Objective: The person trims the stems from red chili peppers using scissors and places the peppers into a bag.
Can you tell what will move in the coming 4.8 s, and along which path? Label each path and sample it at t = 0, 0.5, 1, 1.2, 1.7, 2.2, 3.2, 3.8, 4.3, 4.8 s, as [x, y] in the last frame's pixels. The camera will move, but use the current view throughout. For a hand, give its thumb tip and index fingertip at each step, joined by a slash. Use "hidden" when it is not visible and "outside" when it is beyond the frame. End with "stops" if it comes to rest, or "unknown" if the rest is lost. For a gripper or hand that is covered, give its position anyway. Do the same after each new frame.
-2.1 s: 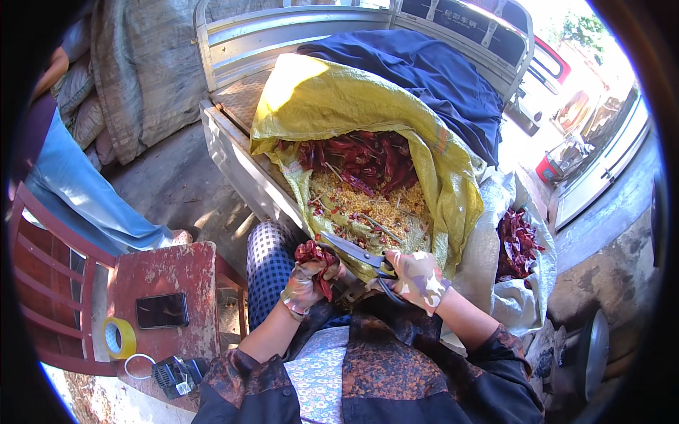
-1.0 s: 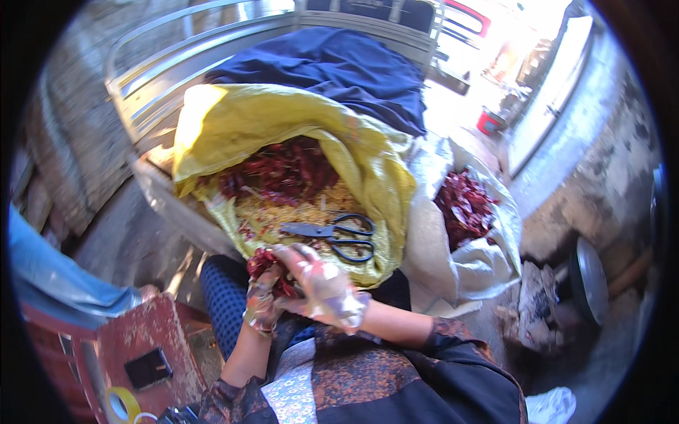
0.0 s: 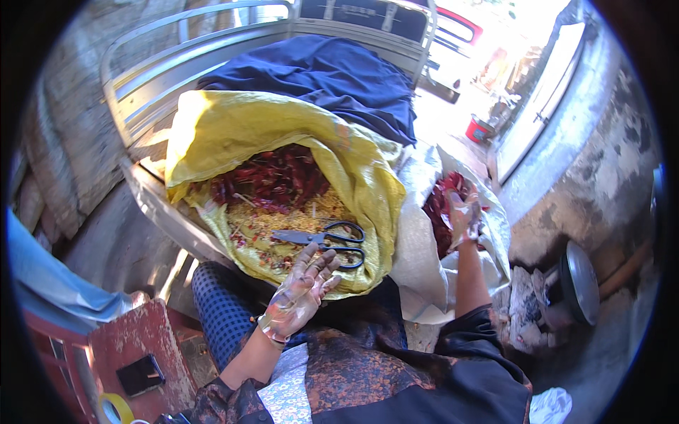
black-handled scissors: [318, 240] [318, 240] [318, 240] [318, 240] [318, 240] [318, 240] [310, 242] [328, 238] [285, 264] [286, 267]
bunch of dried red chili peppers: hidden hidden [299, 209] [278, 249] [264, 265] [267, 265] [251, 268] [259, 266] [259, 279] [261, 280]
left hand: [308, 281]/[316, 246] [275, 270]/[283, 239] [275, 269]/[265, 240] [278, 268]/[266, 236] [267, 269]/[273, 247] [271, 272]/[273, 254] [251, 269]/[265, 264] [258, 269]/[265, 262] [251, 276]/[262, 265] [261, 278]/[268, 269]
right hand: [450, 190]/[469, 180] [301, 197]/[306, 191] [300, 197]/[290, 180] [280, 240]/[272, 226] [266, 261]/[259, 256] [264, 249]/[261, 253] [329, 252]/[329, 234] [340, 249]/[339, 240] [313, 281]/[317, 249] [320, 281]/[321, 254]

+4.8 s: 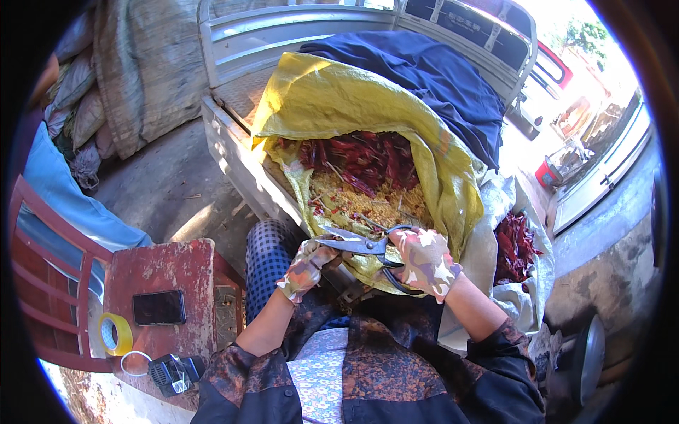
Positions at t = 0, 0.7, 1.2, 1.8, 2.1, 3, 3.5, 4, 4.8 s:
black-handled scissors: [376, 247] [376, 252] [399, 230] stops
bunch of dried red chili peppers: [330, 252] [328, 253] [329, 250] [321, 239] [316, 233] [326, 237] [330, 248] [332, 245] [315, 241]
right hand: [389, 271]/[399, 246] [383, 276]/[394, 251] [406, 250]/[416, 234] [365, 191]/[374, 187] [370, 189]/[373, 191] [344, 238]/[341, 222] [349, 250]/[347, 235] [351, 228]/[355, 235] [340, 180]/[347, 170]

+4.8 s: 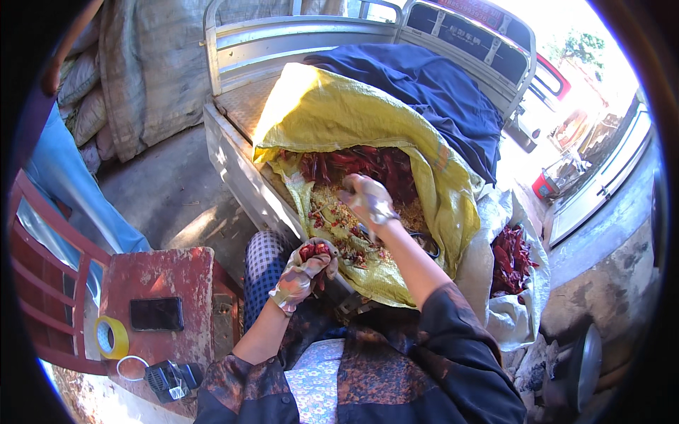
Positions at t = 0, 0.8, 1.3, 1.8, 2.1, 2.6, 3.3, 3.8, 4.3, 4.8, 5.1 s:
black-handled scissors: [414, 242] [414, 242] [414, 242] [414, 242] [414, 242] [414, 242] [414, 242] [414, 242] [414, 242] [414, 242] [398, 243]
bunch of dried red chili peppers: [315, 253] [335, 251] [330, 251] [328, 254] [330, 257] [330, 253] [330, 258] [329, 262] [323, 256] [322, 254] [311, 253]
left hand: [322, 260]/[328, 253] [345, 268]/[337, 235] [340, 263]/[339, 247] [344, 264]/[334, 244] [341, 264]/[341, 246] [337, 262]/[338, 243] [338, 266]/[345, 263] [340, 269]/[340, 272] [336, 261]/[339, 258] [335, 256]/[336, 256] [319, 248]/[329, 254]
right hand: [341, 193]/[348, 183] [362, 251]/[360, 249] [359, 235]/[348, 234] [344, 254]/[342, 246] [345, 249]/[342, 246] [352, 237]/[355, 240] [346, 248]/[344, 247] [345, 237]/[341, 242] [338, 246]/[334, 245] [342, 232]/[339, 239] [404, 254]/[405, 235]

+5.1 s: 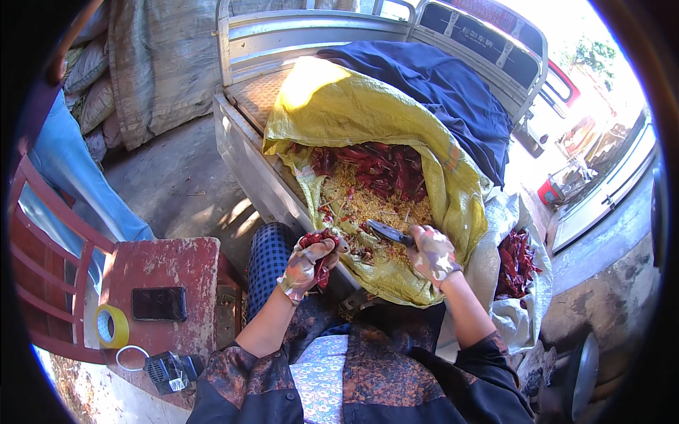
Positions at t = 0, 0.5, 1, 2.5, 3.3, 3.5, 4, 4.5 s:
black-handled scissors: [406, 241] [418, 249] [386, 254] [417, 237] stops
left hand: [326, 243]/[337, 249] [327, 248]/[335, 250] [324, 253]/[333, 256] [324, 258]/[332, 260] [325, 256]/[335, 259] [324, 252]/[333, 254] [327, 253]/[327, 249] [332, 257]/[333, 248]
right hand: [410, 252]/[412, 233] [421, 267]/[427, 253] [394, 284]/[394, 248] [415, 256]/[429, 242] [379, 178]/[379, 158] [385, 184]/[384, 171] [390, 194]/[395, 180] [410, 174]/[408, 167]

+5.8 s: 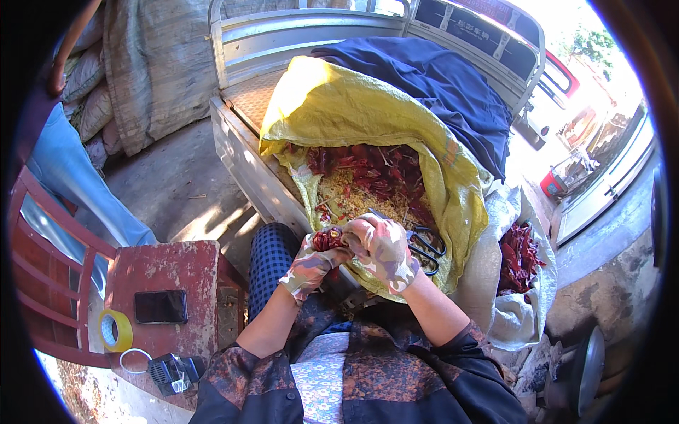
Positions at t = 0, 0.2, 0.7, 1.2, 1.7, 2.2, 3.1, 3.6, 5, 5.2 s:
black-handled scissors: [414, 244] [414, 244] [414, 244] [412, 240] [375, 282] [375, 284] [350, 274] [342, 275] [360, 255] [364, 263]
bunch of dried red chili peppers: [329, 240] [329, 240] [319, 236] [318, 234] [309, 231] [307, 236] [301, 233] [313, 241] [314, 255] [315, 258]
left hand: [348, 254]/[349, 241] [344, 256]/[346, 246] [333, 246]/[337, 233] [328, 240]/[330, 228] [318, 240]/[322, 223] [310, 248]/[317, 229] [301, 238]/[305, 239] [297, 229]/[309, 239] [308, 242]/[321, 246] [304, 246]/[321, 246]
right hand: [360, 240]/[350, 233] [348, 233]/[345, 230] [363, 238]/[361, 234] [429, 262]/[430, 247] [407, 291]/[377, 310] [412, 275]/[385, 319] [386, 266]/[372, 308] [386, 265]/[353, 304] [370, 279]/[385, 256] [362, 280]/[380, 267]

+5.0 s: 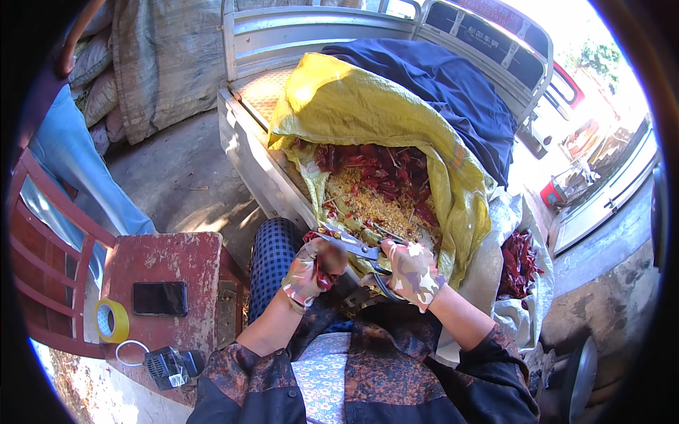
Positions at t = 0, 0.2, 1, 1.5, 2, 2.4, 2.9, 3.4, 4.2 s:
black-handled scissors: [369, 253] [372, 262] [410, 235] stops
bunch of dried red chili peppers: [318, 252] [319, 256] [328, 259] [324, 253] [318, 240] [322, 238] [341, 248] [339, 256] [340, 259]
dried red chili pepper: hidden hidden hidden [393, 179] [413, 182] [394, 220] hidden hidden hidden
left hand: [313, 239]/[326, 243] [309, 243]/[325, 243] [321, 258]/[343, 253] [323, 261]/[341, 252] [325, 240]/[340, 229] [333, 244]/[342, 230] [358, 262]/[364, 234] [355, 272]/[358, 257] [349, 264]/[360, 264]
right hand: [374, 278]/[390, 256] [366, 278]/[383, 266] [409, 218]/[412, 213] [393, 170]/[390, 165] [434, 189]/[433, 183] [426, 222]/[415, 210] [367, 258]/[359, 239] [361, 255]/[356, 249] [362, 252]/[354, 247]

